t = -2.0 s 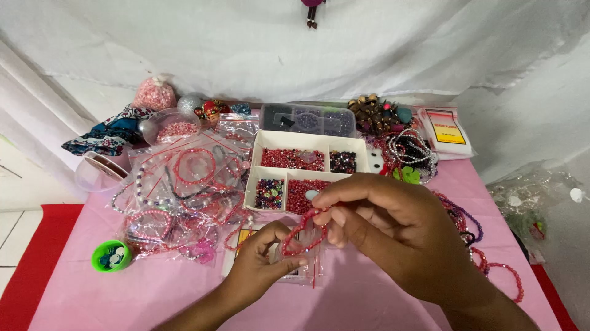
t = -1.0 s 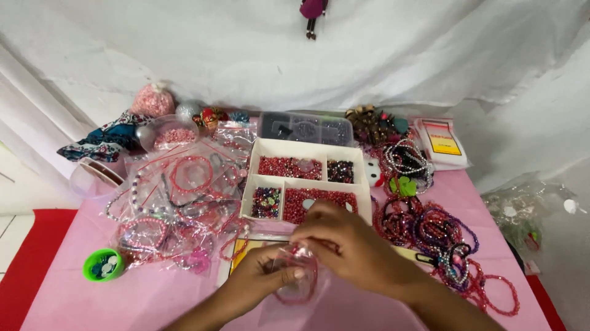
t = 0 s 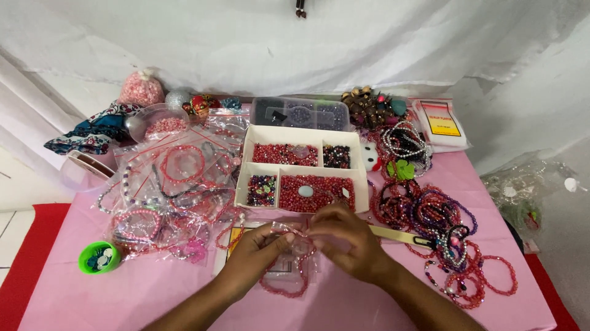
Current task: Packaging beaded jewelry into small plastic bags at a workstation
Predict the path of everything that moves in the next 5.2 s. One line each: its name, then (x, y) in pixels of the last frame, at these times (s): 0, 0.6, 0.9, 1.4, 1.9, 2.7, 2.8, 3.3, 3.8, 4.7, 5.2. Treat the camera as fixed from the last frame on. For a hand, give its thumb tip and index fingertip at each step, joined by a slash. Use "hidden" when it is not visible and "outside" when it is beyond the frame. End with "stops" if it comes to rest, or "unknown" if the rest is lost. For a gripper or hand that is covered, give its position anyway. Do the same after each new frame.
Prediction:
red beaded bracelet: (288, 265) (295, 267) (289, 268) (283, 276) (290, 283) (288, 260) (288, 259) (301, 254) (307, 246) (160, 166) (166, 170)
small clear zip bag: (289, 261) (295, 261) (291, 262) (287, 268) (292, 275) (292, 251) (292, 251) (302, 247) (307, 240) (155, 158) (161, 164)
left hand: (292, 237)/(301, 229) (290, 233)/(294, 229) (286, 228)/(287, 232) (290, 233)/(285, 241) (298, 243)/(294, 243) (276, 217)/(275, 223) (275, 216)/(275, 221) (279, 219)/(279, 219) (294, 239)/(282, 242) (153, 160)/(142, 149) (198, 168)/(155, 136)
right hand: (315, 242)/(306, 232) (310, 241)/(308, 238) (307, 242)/(302, 233) (302, 250)/(307, 247) (302, 246)/(307, 251) (319, 228)/(319, 232) (321, 225)/(323, 231) (327, 217)/(325, 222) (334, 213)/(332, 214) (339, 207)/(331, 214) (336, 211)/(330, 223)

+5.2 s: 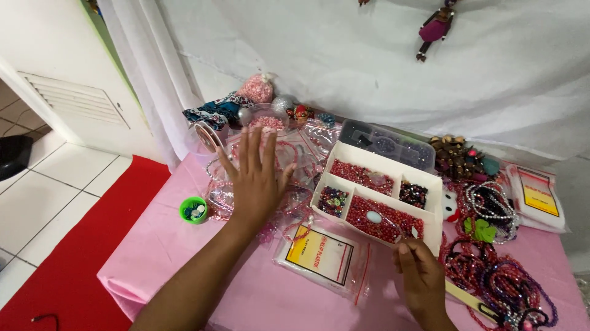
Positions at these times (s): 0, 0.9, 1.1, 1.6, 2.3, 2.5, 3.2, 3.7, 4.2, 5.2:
red beaded bracelet: (280, 158) (255, 157) stops
small clear zip bag: (278, 153) (259, 154) stops
small clear zip bag: hidden hidden hidden hidden (402, 256) (410, 265) (368, 238) (361, 254) (358, 249) (337, 251)
left hand: (295, 165)/(273, 129) (362, 273)/(367, 257) (352, 310)/(362, 261) (350, 293)/(364, 251) (352, 294)/(366, 247) (360, 294)/(371, 245) (338, 220)/(338, 219) (357, 266)/(353, 267) (362, 280)/(361, 268) (337, 242)/(339, 246)
right hand: (404, 246)/(394, 256) (377, 256)/(375, 269) (379, 265)/(378, 280) (374, 269)/(379, 270) (424, 242)/(412, 247) (426, 242)/(421, 230) (406, 251)/(409, 255) (371, 266)/(381, 273) (374, 267)/(370, 248) (497, 240)/(483, 242)

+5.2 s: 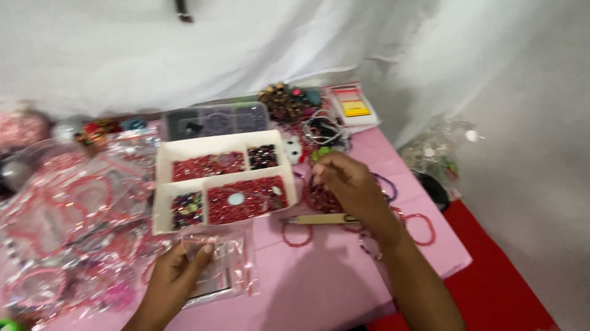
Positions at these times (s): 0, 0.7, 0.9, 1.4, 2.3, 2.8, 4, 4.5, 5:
small clear zip bag: (214, 256) (230, 253) (231, 253) (228, 252) (228, 252) (231, 251) stops
silver beaded bracelet: hidden (391, 195) (398, 184) (402, 191) stops
purple beaded necklace: (383, 188) (383, 188) (383, 188) (383, 188) (383, 188) (355, 205) (396, 153) (388, 159) (373, 169)
bunch of colorful beaded bracelets: (332, 198) (376, 167) (387, 149) (381, 158) (358, 190) stops
left hand: (207, 250)/(215, 249) (221, 255)/(226, 255) (221, 256)/(220, 264) (219, 254)/(219, 265) (220, 255)/(222, 261) (223, 254)/(223, 242) (224, 254)/(221, 243) (223, 254)/(221, 243) (225, 255)/(224, 238)
right hand: (319, 169)/(313, 175) (369, 167)/(364, 158) (381, 154)/(373, 140) (377, 156)/(378, 153) (380, 192)/(378, 196) (349, 223)/(368, 222) (417, 122)/(409, 120) (410, 130)/(403, 122) (385, 144)/(379, 145)

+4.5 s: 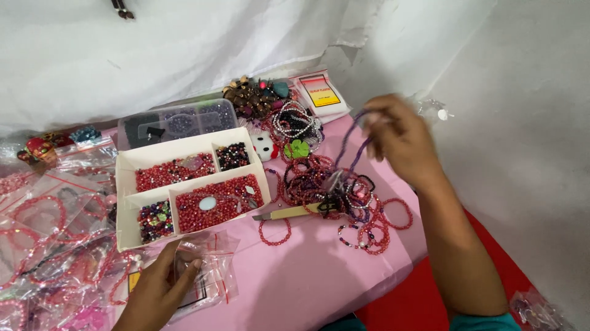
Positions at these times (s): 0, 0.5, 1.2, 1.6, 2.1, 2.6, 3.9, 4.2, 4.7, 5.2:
small clear zip bag: (206, 259) (207, 259) (207, 259) (208, 259) (203, 260) (197, 267) (207, 284) (217, 274) (231, 256) (242, 233)
silver beaded bracelet: (336, 182) (336, 182) (336, 182) (313, 197) (283, 187) (139, 313) (164, 303) (176, 285) (187, 262) (194, 243)
purple beaded necklace: (351, 152) (338, 163) (343, 174) (330, 198) stops
left hand: (197, 264)/(195, 252) (199, 265)/(197, 247) (199, 265)/(194, 243) (198, 265)/(196, 255) (193, 262)/(184, 236) (193, 264)/(184, 237) (211, 277)/(203, 278) (196, 269)/(196, 267) (187, 262)/(168, 240) (203, 272)/(176, 246)
right hand: (373, 119)/(365, 111) (351, 135)/(345, 136) (358, 150)/(353, 153) (319, 193)/(312, 185) (321, 159)/(319, 163) (235, 227)/(231, 233) (218, 252)/(212, 253) (221, 246)/(213, 246) (233, 233)/(229, 227) (244, 207)/(246, 212)

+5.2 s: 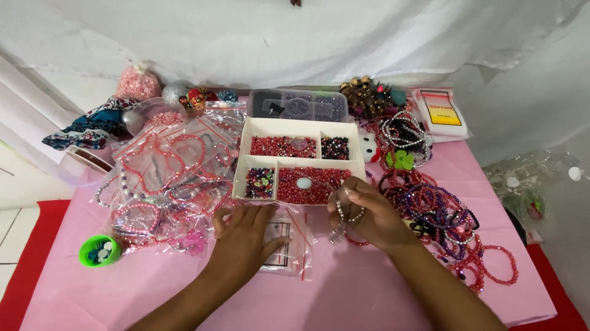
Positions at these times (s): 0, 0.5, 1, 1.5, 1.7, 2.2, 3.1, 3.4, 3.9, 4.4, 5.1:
small clear zip bag: (339, 219) (303, 231) (294, 232) (290, 238) (288, 239) (278, 230) (281, 234) (288, 238) (287, 239) (282, 241) (277, 236)
silver beaded bracelet: (349, 206) (333, 230) (325, 230) (318, 234) (320, 237) (304, 223) (308, 224) (312, 220) (309, 226) (313, 223) (301, 231)
left hand: (288, 240)/(273, 209) (281, 232)/(290, 224) (288, 239)/(278, 236) (290, 243)/(280, 234) (295, 251)/(291, 239) (271, 221)/(273, 216) (281, 225)/(285, 217) (287, 238)/(290, 221) (286, 236)/(290, 223) (282, 232)/(286, 221) (287, 234)/(293, 225)
right hand: (348, 195)/(347, 200) (322, 212)/(314, 213) (317, 222)/(311, 215) (307, 233)/(300, 225) (304, 242)/(307, 238) (307, 235)/(303, 220) (305, 230)/(297, 216) (310, 218)/(300, 215) (315, 218)/(305, 218) (317, 218)/(311, 216) (309, 228)/(304, 224)

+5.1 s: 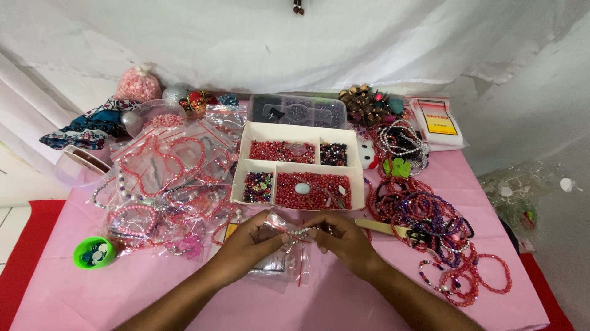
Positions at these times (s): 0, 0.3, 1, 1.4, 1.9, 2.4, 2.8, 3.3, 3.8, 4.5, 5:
small clear zip bag: (278, 239) (278, 241) (283, 269) (275, 258) (282, 248) (279, 253) (282, 258) (288, 260) (285, 248) (299, 257) (300, 280)
silver beaded bracelet: (302, 234) (304, 234) (312, 238) (302, 230) (300, 230) (298, 234) (303, 236) (297, 249) (283, 258) (300, 263) (298, 288)
left hand: (289, 237)/(295, 228) (288, 237)/(288, 232) (294, 249)/(300, 234) (285, 230)/(289, 218) (291, 244)/(293, 226) (284, 232)/(291, 217) (290, 238)/(296, 222) (291, 246)/(302, 223) (287, 229)/(295, 217) (284, 227)/(281, 233) (296, 249)/(291, 250)
right hand: (310, 231)/(305, 227) (312, 235)/(309, 228) (307, 234)/(310, 231) (313, 228)/(317, 211) (315, 224)/(316, 221) (304, 238)/(304, 217) (319, 222)/(311, 216) (306, 238)/(298, 223) (307, 236)/(296, 223) (315, 230)/(311, 225) (299, 249)/(295, 246)

